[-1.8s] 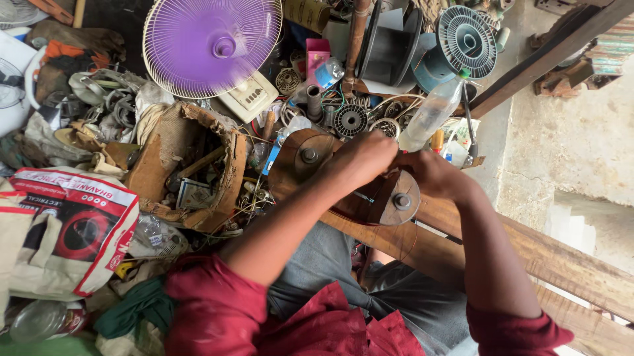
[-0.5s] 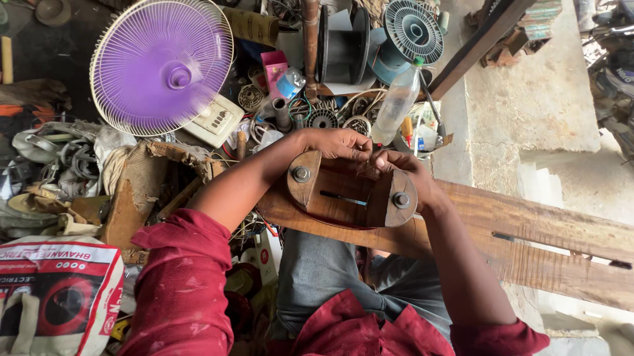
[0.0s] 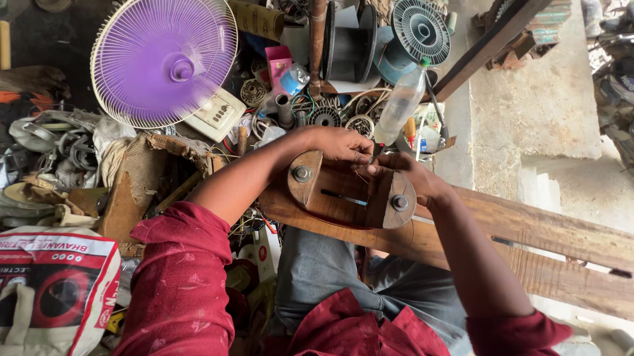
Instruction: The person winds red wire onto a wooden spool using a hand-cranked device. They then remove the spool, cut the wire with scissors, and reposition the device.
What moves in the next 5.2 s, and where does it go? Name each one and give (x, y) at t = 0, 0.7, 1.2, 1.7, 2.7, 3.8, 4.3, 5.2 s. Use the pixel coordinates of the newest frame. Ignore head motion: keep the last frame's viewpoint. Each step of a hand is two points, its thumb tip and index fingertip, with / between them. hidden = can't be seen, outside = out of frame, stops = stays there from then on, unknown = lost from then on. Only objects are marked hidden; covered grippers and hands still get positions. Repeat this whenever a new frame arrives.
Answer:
wooden winding board with coil former and red wire: (416, 216) (430, 215) (424, 226) (421, 225) (417, 227) stops
piece of white string: (369, 168) (366, 177) (351, 195) (345, 192) (344, 190) (340, 203) (342, 193) (343, 199)
left hand: (367, 164)/(365, 162) (371, 162)/(367, 163) (362, 176)/(353, 175) (349, 173)/(344, 168) (343, 177)/(334, 172) (332, 202)/(338, 198) (336, 190)/(334, 179) (353, 180)/(345, 180)
right hand: (371, 169)/(371, 174) (362, 200)/(367, 205) (346, 242)/(340, 223) (331, 231)/(335, 230) (327, 225)/(332, 227) (325, 227)/(330, 230) (326, 226)/(330, 229) (326, 232)/(329, 234)

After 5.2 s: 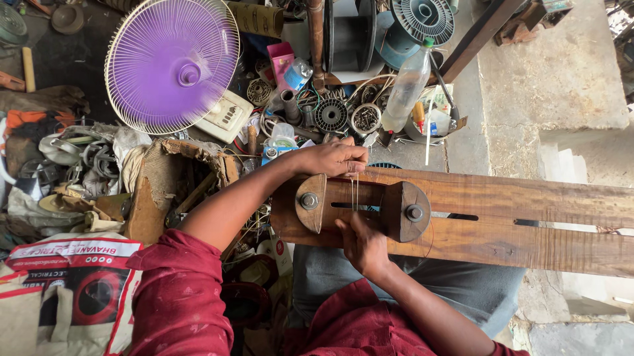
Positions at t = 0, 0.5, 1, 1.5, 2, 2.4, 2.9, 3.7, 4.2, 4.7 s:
wooden winding board with coil former and red wire: (430, 214) (431, 212) (427, 210) (438, 208) (442, 200) (438, 207) (411, 209) (431, 216) (465, 198) hidden
piece of white string: (355, 190) (355, 185) (358, 165) (378, 162) (367, 171) (367, 171) (354, 169) (381, 173) stops
left hand: (364, 170)/(356, 170) (366, 163)/(361, 163) (334, 162)/(337, 157) (369, 172)/(368, 164) (360, 137)/(362, 132) (341, 144)/(349, 146) (334, 185)/(332, 174) (323, 152)/(323, 149) (328, 134)/(330, 128) (264, 267)/(263, 218)
right hand: (340, 222)/(343, 224) (339, 219)/(342, 215) (368, 123)/(371, 121) (411, 134)/(414, 123) (456, 165)/(466, 158) (436, 180)/(437, 170) (401, 190)/(404, 180) (434, 188)/(432, 180) (499, 156)/(494, 157) unknown

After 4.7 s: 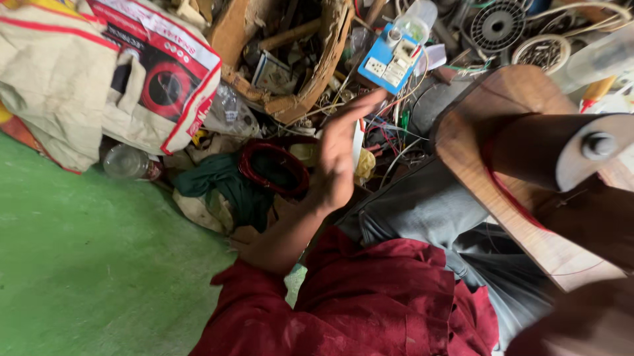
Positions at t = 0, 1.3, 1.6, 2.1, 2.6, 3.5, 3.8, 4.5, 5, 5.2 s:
large metal scissors: hidden hidden hidden hidden (366, 116) (319, 199) (397, 231) (622, 217) (570, 189) (554, 165)
piece of white string: (616, 147) (616, 147) (616, 147) (616, 147) (616, 147) (616, 147) (616, 147) (515, 115) (492, 102) (498, 101)
left hand: (349, 157)/(371, 105) (381, 143)/(392, 132) (398, 167)/(394, 157) (389, 159)/(387, 160) (368, 118)/(370, 129) (271, 200)/(270, 192) (381, 204)/(366, 196) (477, 119)/(479, 100) (486, 100)/(484, 94) (498, 93)/(491, 90)

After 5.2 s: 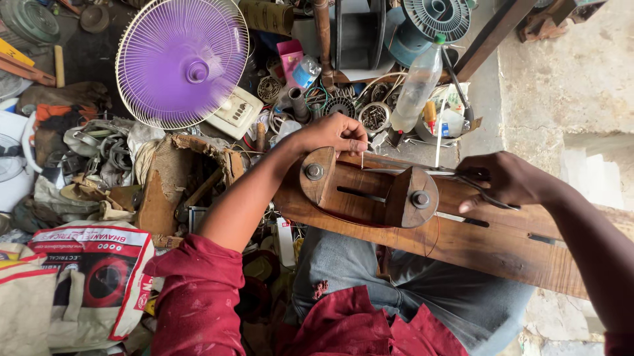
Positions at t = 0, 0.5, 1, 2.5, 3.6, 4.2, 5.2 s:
large metal scissors: (446, 173) (416, 166) (424, 169) (416, 165) (418, 166) (418, 170) (414, 172)
piece of white string: (364, 157) (370, 156) (371, 159) (376, 161) stops
left hand: (365, 150)/(362, 150) (376, 151)/(373, 150) (378, 152)/(373, 151) (384, 153)/(382, 152) stops
right hand: (458, 214)/(456, 174) (442, 203)/(425, 160) (444, 197)/(436, 177) (446, 188)/(431, 172) (449, 197)/(440, 174) (442, 177)/(440, 177) (455, 188)/(428, 167)

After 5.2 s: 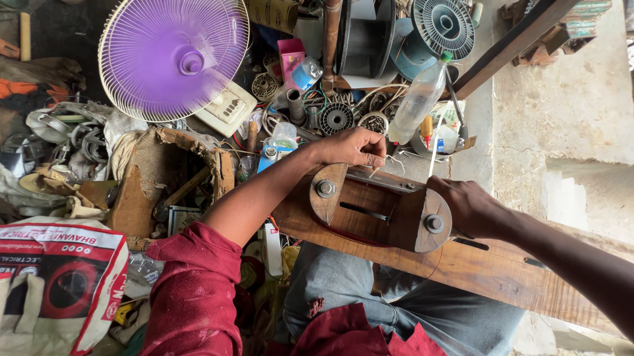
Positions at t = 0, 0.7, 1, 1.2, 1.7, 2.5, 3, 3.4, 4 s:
right hand: (448, 206)/(423, 183) (435, 215)/(424, 184) (436, 218)/(425, 187) (436, 232)/(422, 193) (428, 218)/(421, 186) (436, 227)/(424, 186) (425, 223)/(418, 187) (427, 220)/(419, 184) (422, 219)/(417, 181)

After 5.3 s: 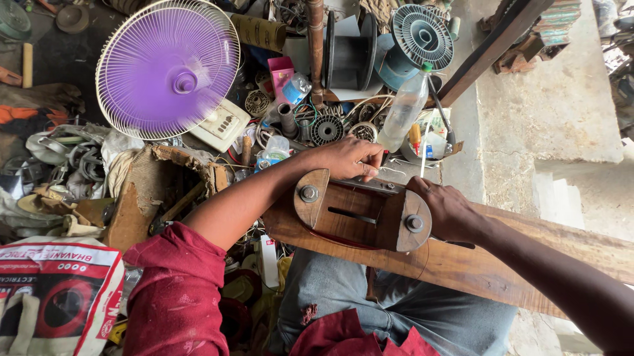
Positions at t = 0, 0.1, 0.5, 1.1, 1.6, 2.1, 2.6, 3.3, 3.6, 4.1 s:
wooden winding board with coil former and red wire: (426, 235) (426, 235) (426, 235) (426, 235) (426, 235) (426, 235) (426, 235) (435, 231) (418, 225) (433, 208)
large metal scissors: (389, 187) (389, 187) (386, 187) (388, 188) (473, 205) (482, 220) (491, 233) (522, 215) (586, 280) hidden
piece of white string: (378, 170) (380, 170) (379, 172) (372, 131) (296, 101) (280, 98) hidden hidden hidden hidden
left hand: (373, 172)/(370, 167) (375, 172)/(371, 169) (376, 180)/(372, 171) (368, 127)/(362, 124) (303, 101)/(299, 101) (284, 93)/(283, 94) (341, 160)/(344, 155) (264, 220)/(271, 213) (243, 222)/(262, 215) (243, 230)/(239, 225)
right hand: (411, 221)/(408, 181) (410, 220)/(407, 181) (409, 222)/(404, 179) (424, 213)/(418, 191) (455, 247)/(487, 213) (457, 252)/(500, 240) (459, 257)/(506, 251) (496, 243)/(533, 239) (545, 269)/(583, 270) (508, 302)/(528, 297)

